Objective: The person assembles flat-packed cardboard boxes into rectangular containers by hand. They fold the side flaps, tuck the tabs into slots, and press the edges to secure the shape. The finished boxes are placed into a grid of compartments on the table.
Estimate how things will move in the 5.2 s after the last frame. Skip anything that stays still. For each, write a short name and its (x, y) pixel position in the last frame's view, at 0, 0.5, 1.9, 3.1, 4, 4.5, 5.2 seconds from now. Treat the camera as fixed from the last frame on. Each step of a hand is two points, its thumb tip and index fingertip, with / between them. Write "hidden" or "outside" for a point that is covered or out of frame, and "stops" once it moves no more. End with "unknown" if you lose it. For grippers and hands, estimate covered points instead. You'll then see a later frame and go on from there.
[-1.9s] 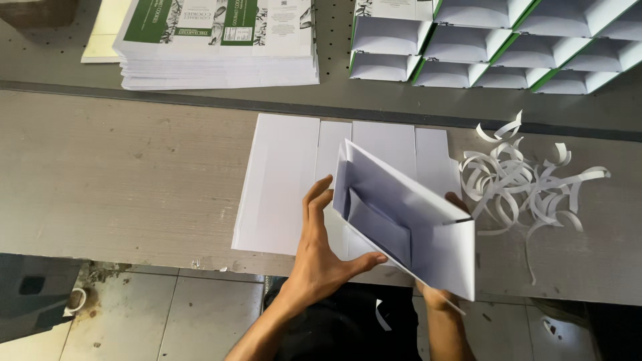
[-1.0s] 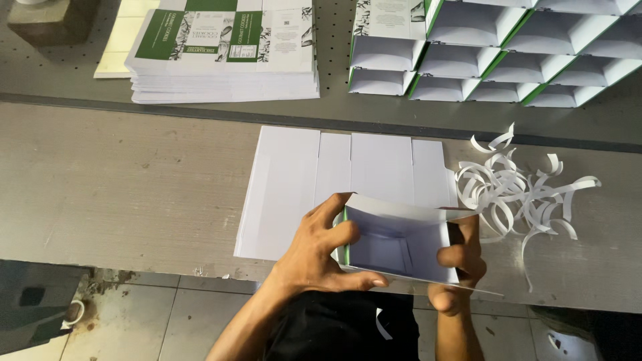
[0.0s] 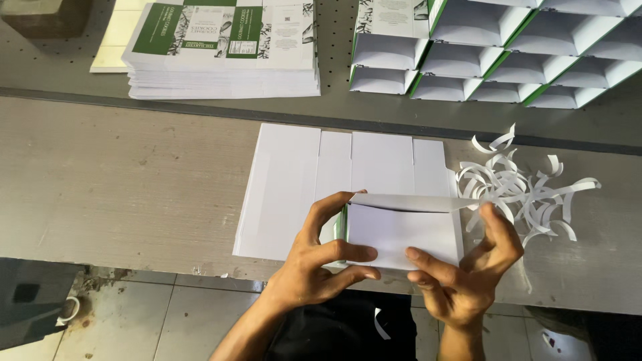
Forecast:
green and white cookie box: (401, 234) (402, 238) (391, 227) (365, 204) (404, 230) (407, 235) (411, 236)
left hand: (376, 281)/(373, 262) (372, 277)/(378, 266) (385, 280)/(373, 259) (381, 257)/(380, 247) (372, 276)/(365, 249) (361, 245)/(357, 246) (364, 225)/(366, 215)
right hand: (421, 280)/(415, 259) (398, 284)/(396, 259) (396, 257)/(395, 258) (398, 254)/(402, 251) (478, 228)/(478, 175) (448, 242)/(443, 213) (460, 246)/(458, 227)

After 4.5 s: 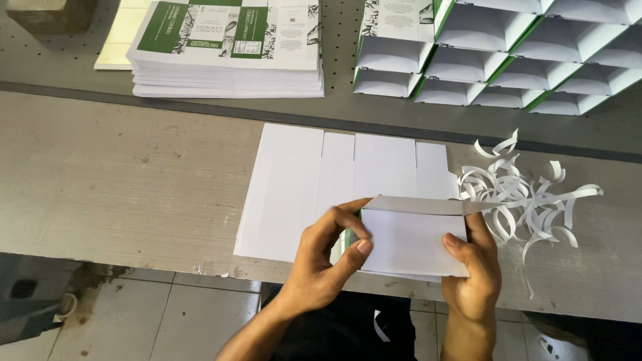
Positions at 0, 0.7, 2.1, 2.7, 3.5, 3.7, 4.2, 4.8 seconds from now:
green and white cookie box: (411, 237) (416, 238) (401, 236) (410, 232) (414, 236) (415, 234) (413, 231) (345, 196)
left hand: (366, 246)/(362, 247) (369, 226)/(372, 216) (384, 277)/(393, 217) (387, 273)/(401, 257) (388, 269)/(405, 269) (390, 272)/(404, 266) (377, 273)/(330, 192) (314, 213)/(295, 203)
right hand: (452, 245)/(448, 216) (465, 249)/(463, 230) (433, 278)/(414, 246) (434, 279)/(421, 253) (420, 276)/(427, 253) (430, 272)/(429, 254) (403, 271)/(481, 239) (364, 262)/(345, 228)

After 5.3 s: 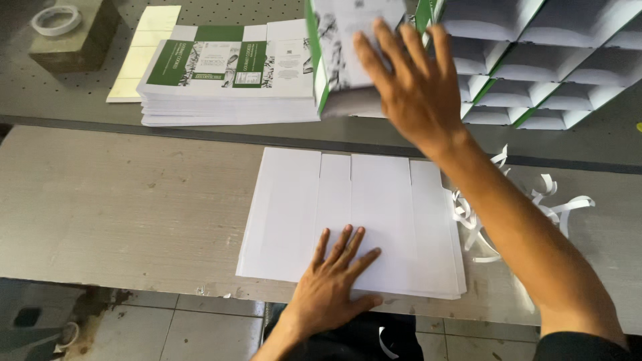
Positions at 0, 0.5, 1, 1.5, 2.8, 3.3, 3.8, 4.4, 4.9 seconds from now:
green and white cookie box: (361, 50) (386, 26) (382, 49) stops
green and white cookie box: (351, 219) (351, 219) (348, 236) (356, 221) (354, 214) (351, 218) (354, 215) (364, 220) (340, 217)
left hand: (381, 299)/(377, 248) (374, 292)/(378, 254) (349, 322)/(368, 293) (341, 278)/(352, 271) (346, 269)/(342, 225) (327, 267)/(324, 228) (352, 275)/(354, 267) (356, 275)/(352, 263) (356, 272)/(358, 233)
right hand: (396, 64)/(363, 42) (405, 47)/outside (384, 319)/(377, 271) (404, 277)/(399, 271) (333, 271)/(334, 230) (425, 261)/(425, 226) (444, 275)/(464, 240) (428, 276)/(425, 264) (376, 274)/(398, 228)

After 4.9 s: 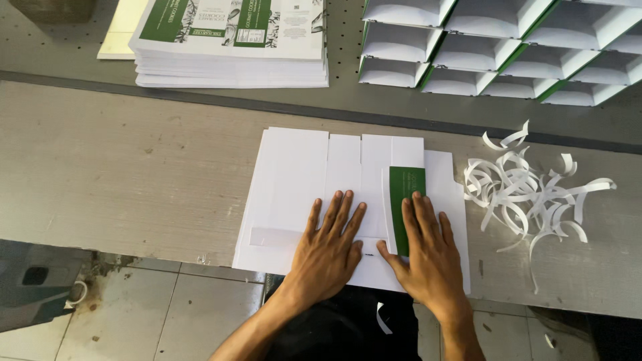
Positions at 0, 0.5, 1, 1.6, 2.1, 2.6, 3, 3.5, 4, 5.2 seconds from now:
green and white cookie box: (346, 193) (358, 193) (328, 194) (343, 187) (297, 190) (304, 167) (378, 190) (300, 143) (281, 158) (300, 157)
left hand: (361, 249)/(365, 210) (384, 253)/(386, 213) (328, 249)/(330, 222) (364, 260)/(367, 228) (327, 259)/(312, 224) (330, 237)/(335, 231) (369, 358)/(389, 327) (313, 221)/(284, 187) (317, 218)/(292, 213) (326, 221)/(302, 212)
right hand: (381, 252)/(407, 205) (394, 260)/(432, 192) (331, 254)/(349, 200) (359, 254)/(387, 191) (324, 234)/(340, 192) (337, 271)/(359, 205) (474, 237)/(459, 203) (386, 271)/(371, 261) (357, 257)/(364, 256) (355, 258)/(370, 255)

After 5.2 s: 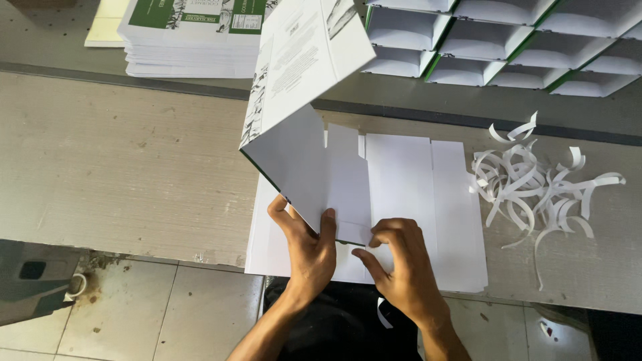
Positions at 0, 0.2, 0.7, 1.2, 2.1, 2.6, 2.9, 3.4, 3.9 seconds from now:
green and white cookie box: (301, 150) (296, 155) (284, 154) (334, 168) (340, 241) (367, 279) (351, 274) (375, 265) (371, 271)
curled white tape backing strip: hidden hidden (383, 215) (544, 148) stops
left hand: (328, 218)/(304, 208) (326, 215)/(301, 208) (326, 216)/(289, 191) (268, 238)/(268, 202) (236, 215)/(243, 217) (328, 210)/(322, 225) (320, 206)/(327, 211) (328, 202)/(339, 203) (345, 199)/(339, 214)
right hand: (358, 255)/(374, 252) (367, 250)/(372, 246) (384, 250)/(384, 256) (513, 219)/(550, 195) (437, 280)/(469, 243) (527, 273)/(457, 223) (406, 275)/(386, 210) (383, 252)/(393, 190) (373, 233)/(374, 195)

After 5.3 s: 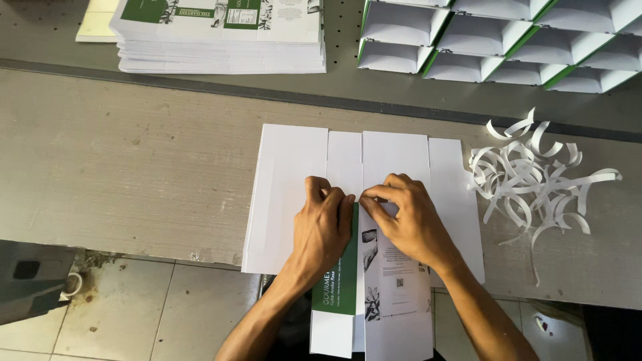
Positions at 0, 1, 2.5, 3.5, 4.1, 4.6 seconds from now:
green and white cookie box: (373, 273) (382, 248) (381, 249) (388, 247) (342, 260) (386, 251)
left hand: (353, 202)/(342, 215) (362, 226)/(369, 187) (363, 225)/(369, 189) (380, 252)/(329, 168) (321, 231)/(322, 172) (334, 217)/(344, 166)
right hand: (364, 207)/(361, 210) (387, 218)/(387, 181) (389, 257)/(372, 232) (409, 248)/(456, 200) (410, 260)/(410, 222) (405, 267)/(411, 233)

